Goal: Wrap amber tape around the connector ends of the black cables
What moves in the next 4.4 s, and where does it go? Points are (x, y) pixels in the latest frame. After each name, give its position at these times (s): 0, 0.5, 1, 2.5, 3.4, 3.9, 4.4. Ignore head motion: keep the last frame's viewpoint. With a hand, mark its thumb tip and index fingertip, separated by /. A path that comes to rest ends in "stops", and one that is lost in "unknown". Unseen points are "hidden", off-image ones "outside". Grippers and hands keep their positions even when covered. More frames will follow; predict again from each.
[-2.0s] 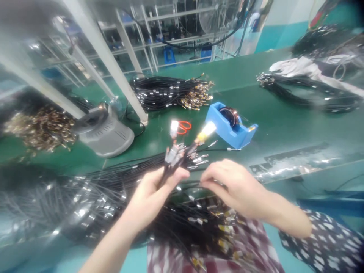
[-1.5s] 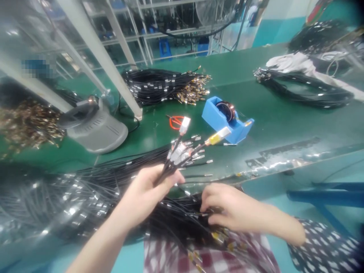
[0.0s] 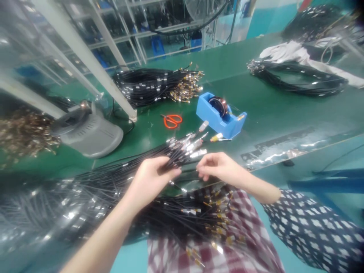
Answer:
bunch of black cables with connectors: (173, 160) (176, 153) (174, 154) (171, 167) (157, 175) (98, 191) (137, 174)
single black cable with taped end: (199, 172) (206, 179) stops
left hand: (181, 170)/(176, 172) (180, 158)/(176, 162) (182, 160)/(179, 161) (176, 178)/(169, 187) (170, 187)/(175, 194) (126, 176)/(142, 176) (154, 177)/(161, 188)
right hand: (198, 172)/(200, 173) (210, 186)/(202, 189) (188, 214)/(190, 207) (202, 174)/(196, 167) (172, 136)/(166, 137) (193, 151)/(190, 163) (220, 212)/(202, 217)

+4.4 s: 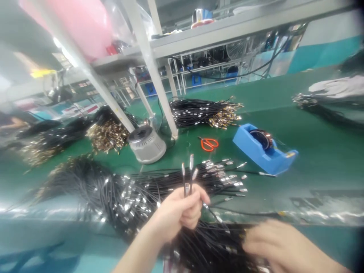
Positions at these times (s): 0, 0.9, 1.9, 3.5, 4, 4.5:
bunch of black cables with connectors: (188, 186) (197, 191) (204, 195) (187, 203) (185, 203) (182, 204)
piece of amber tape: hidden hidden hidden (292, 153) (291, 155) (286, 170)
left hand: (202, 192)/(206, 205) (206, 201)/(209, 212) (204, 187)/(209, 200) (195, 205)/(194, 209) unknown
right hand: (266, 260)/(244, 256) (208, 185)/(199, 178) (214, 182)/(215, 172) (292, 151)/(292, 156) (292, 157)/(298, 163) (286, 175)/(289, 177)

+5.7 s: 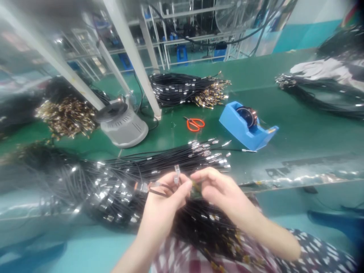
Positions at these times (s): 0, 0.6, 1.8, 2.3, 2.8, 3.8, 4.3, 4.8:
bunch of black cables with connectors: (165, 190) (173, 194) (171, 200) (172, 197) (165, 193) (167, 192) (165, 188) (172, 181)
piece of amber tape: (193, 184) (196, 180) (192, 181) (193, 179) (187, 179) (188, 182) hidden hidden
left hand: (194, 180)/(188, 188) (193, 187)/(188, 172) (192, 189)/(189, 174) (195, 185)/(189, 181) (190, 182)/(184, 186) (191, 183)/(189, 193) (196, 191)/(194, 186) (194, 185)/(195, 185)
right hand: (197, 187)/(193, 182) (195, 181)/(199, 187) (192, 181)/(197, 188) (193, 178)/(199, 185) (193, 176)/(191, 176) (187, 181)/(191, 181) (201, 161)/(198, 179) (194, 169)/(195, 175)

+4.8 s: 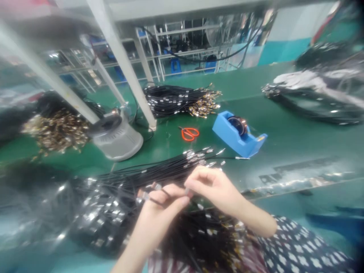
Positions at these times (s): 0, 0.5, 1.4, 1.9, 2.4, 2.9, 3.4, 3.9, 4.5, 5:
bunch of black cables with connectors: (167, 196) (163, 197) (166, 196) (160, 202) (168, 207) (160, 201) stops
piece of amber tape: hidden (257, 134) (260, 139) (244, 161) (194, 201) (185, 193) (186, 190) (180, 191) stops
left hand: (190, 199)/(191, 199) (186, 196)/(184, 195) (187, 196)/(183, 196) (186, 196)/(185, 195) (190, 202)/(189, 199) (182, 193)/(179, 198) (182, 195)/(177, 183) (183, 197)/(179, 185) (181, 192)/(181, 186) (182, 196)/(176, 199)
right hand: (189, 182)/(190, 188) (259, 131)/(259, 137) (262, 139)/(258, 143) (244, 159)/(246, 164) (196, 195)/(200, 208) (188, 189)/(184, 190) (186, 190)/(190, 196) (180, 193)/(185, 199) (180, 192)/(184, 197) (181, 188)/(182, 192)

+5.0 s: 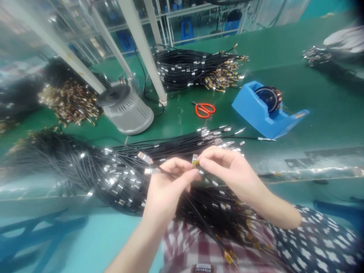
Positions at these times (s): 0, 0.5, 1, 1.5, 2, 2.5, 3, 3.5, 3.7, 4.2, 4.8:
bunch of black cables with connectors: (175, 175) (171, 176) (170, 176) (172, 181) (190, 175) (202, 171) (198, 177) (204, 177) (202, 177) (202, 179) (201, 175)
piece of amber tape: (196, 163) (191, 164) (190, 165) (189, 176) hidden hidden hidden hidden hidden hidden hidden
piece of amber tape: hidden hidden hidden hidden hidden hidden hidden hidden (290, 112) (298, 114) (298, 117)
left hand: (200, 170)/(192, 173) (195, 169)/(191, 171) (194, 171)/(192, 174) (195, 184)/(192, 189) (218, 189)/(208, 180) (216, 184)/(208, 191) (216, 170)/(210, 170) (223, 174)/(213, 176) (222, 172)/(213, 177) (222, 174)/(214, 180) (217, 172)/(209, 178)
right hand: (199, 162)/(199, 167) (195, 164)/(198, 169) (192, 164)/(196, 169) (189, 181)/(190, 178) (197, 168)/(190, 165) (206, 175)/(200, 159) (214, 162)/(211, 169) (298, 108)/(294, 114) (292, 111)/(290, 116) (301, 113)/(297, 118) (299, 124)/(300, 127)

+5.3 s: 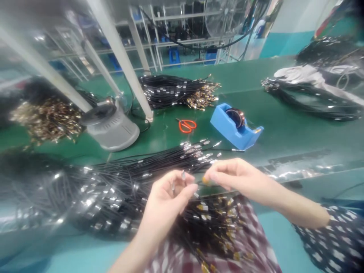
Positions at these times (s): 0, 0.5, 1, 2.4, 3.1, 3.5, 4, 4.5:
piece of amber tape: (206, 180) (198, 176) (195, 180) (190, 180) (189, 178) (187, 176) (186, 179) (187, 179)
left hand: (197, 184)/(191, 183) (195, 182)/(189, 188) (192, 180)/(188, 183) (192, 186)/(190, 170) (190, 178)/(192, 171) (190, 181)/(186, 187) (189, 182)/(187, 187) (192, 185)/(186, 190)
right hand: (207, 177)/(205, 186) (204, 170)/(197, 179) (196, 180)/(196, 187) (192, 177)/(195, 184) (192, 178)/(198, 183) (195, 166)/(188, 172) (188, 177)/(192, 182) (188, 176)/(191, 180)

